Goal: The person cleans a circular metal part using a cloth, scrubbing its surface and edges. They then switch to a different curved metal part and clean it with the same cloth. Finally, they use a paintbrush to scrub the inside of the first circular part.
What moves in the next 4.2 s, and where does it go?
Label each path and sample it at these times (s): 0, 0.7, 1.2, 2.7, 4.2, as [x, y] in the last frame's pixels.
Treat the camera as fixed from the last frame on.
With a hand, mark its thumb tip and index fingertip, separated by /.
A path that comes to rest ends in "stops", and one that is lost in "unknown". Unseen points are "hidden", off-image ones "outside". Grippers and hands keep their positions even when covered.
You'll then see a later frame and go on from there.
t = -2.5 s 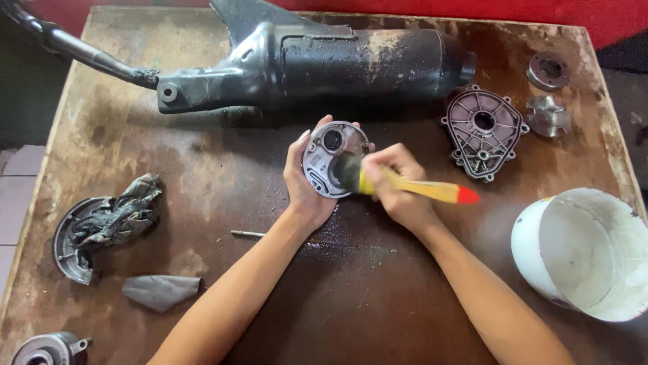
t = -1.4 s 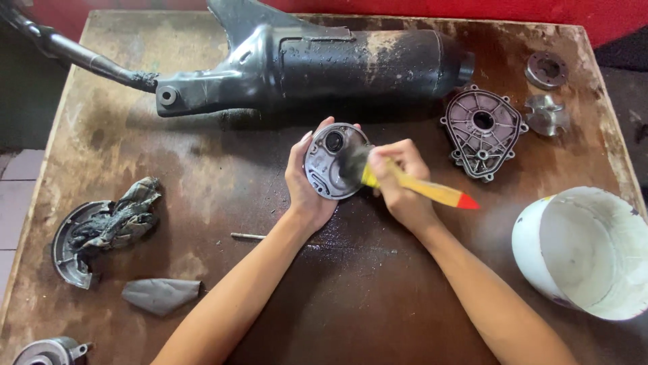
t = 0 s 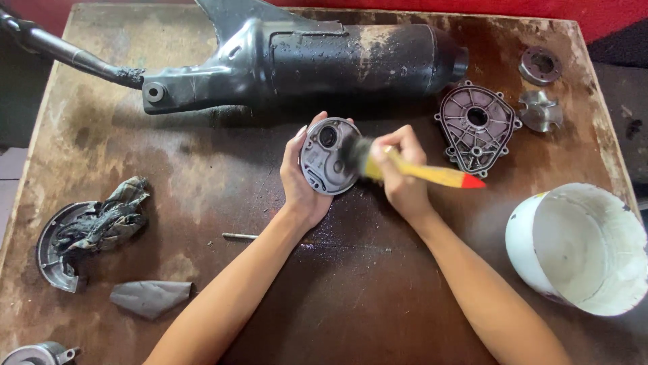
yellow paintbrush with red tip: [409, 169] [405, 170] [400, 179] [407, 174] [401, 183]
right hand: [383, 145]/[383, 145] [364, 168]/[364, 168] [359, 176]/[367, 173] [379, 148]/[377, 148] [354, 179]/[358, 178]

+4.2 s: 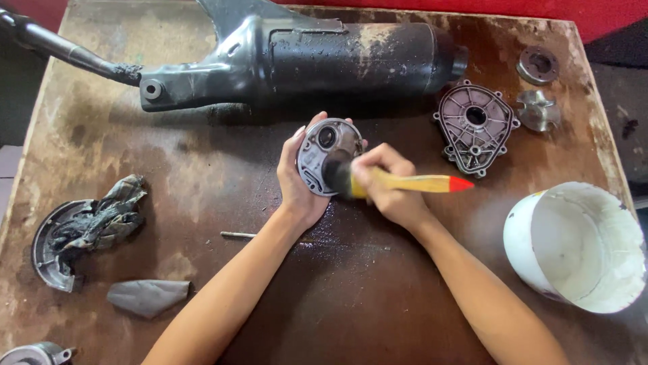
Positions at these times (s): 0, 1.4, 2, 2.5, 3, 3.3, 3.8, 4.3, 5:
round silver metal cover: [330, 156] [328, 156] [333, 164] [384, 192] [369, 183] [336, 168] [326, 155] stops
yellow paintbrush with red tip: [397, 182] [405, 174] [389, 188] [628, 224] [573, 202] [392, 179] [391, 185] [390, 188] [401, 177]
left hand: [299, 131]/[329, 112] [296, 130]/[324, 112] [303, 135]/[338, 122] [366, 154]/[395, 148] [346, 145]/[373, 137] [309, 136]/[337, 115] [293, 133]/[317, 102] [290, 129]/[317, 105] [294, 132]/[321, 108]
right hand: [350, 179]/[354, 177] [376, 150]/[377, 150] [368, 169]/[373, 166] [594, 218]/[600, 222] [518, 169]/[516, 168] [359, 159]/[361, 156] [359, 163]/[362, 162] [360, 164]/[364, 162] [367, 157]/[371, 154]

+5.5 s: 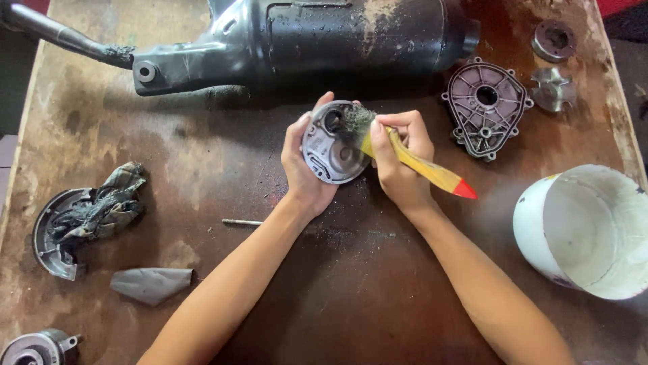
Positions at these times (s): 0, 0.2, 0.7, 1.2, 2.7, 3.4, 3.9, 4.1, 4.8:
yellow paintbrush with red tip: [405, 155] [403, 161] [386, 175] [400, 170] [396, 173] [409, 161] [408, 154] [397, 163] [393, 167]
right hand: [365, 139]/[370, 135] [360, 138]/[366, 129] [349, 155]/[355, 140] [362, 151]/[364, 146] [367, 151]/[369, 149] [372, 141]/[374, 139] [368, 138]/[371, 134] [357, 148]/[360, 141] [357, 147]/[357, 140]

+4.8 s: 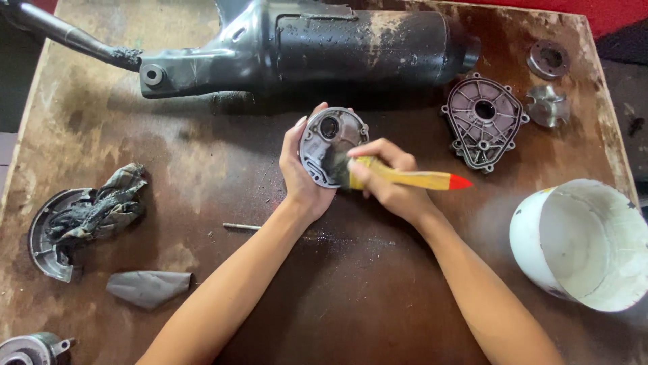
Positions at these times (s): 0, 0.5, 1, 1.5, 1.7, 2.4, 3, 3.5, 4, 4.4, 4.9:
yellow paintbrush with red tip: [396, 176] [398, 176] [412, 172] [412, 166] [415, 167] [399, 187] [405, 173] [404, 166] [401, 175] [400, 184] [399, 177]
left hand: [302, 121]/[329, 102] [300, 121]/[327, 102] [296, 124]/[326, 106] [291, 121]/[319, 98] [295, 124]/[320, 98] [293, 124]/[317, 97] [296, 123]/[324, 100] [310, 122]/[341, 103] [316, 127]/[345, 104] [315, 127]/[335, 98] [304, 127]/[327, 100]
right hand: [361, 155]/[361, 148] [363, 156]/[364, 151] [375, 155]/[373, 152] [371, 155]/[372, 154] [373, 155]/[373, 153] [366, 165]/[363, 160] [361, 158]/[361, 154] [365, 146]/[365, 136] [369, 146]/[372, 137] [370, 161]/[374, 153] [369, 159]/[369, 157]

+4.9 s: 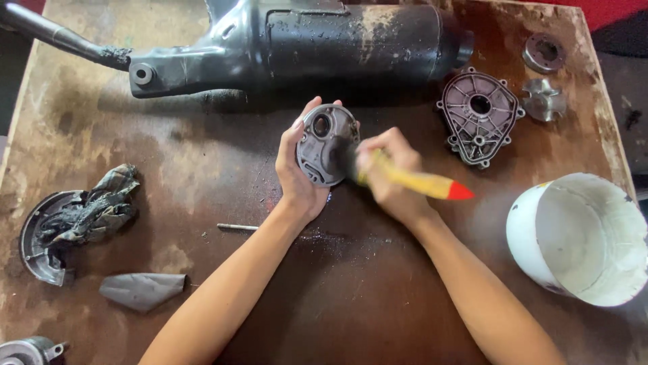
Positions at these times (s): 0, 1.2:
yellow paintbrush with red tip: [395, 174] [406, 164]
left hand: [298, 124]/[322, 96] [281, 121]/[318, 99]

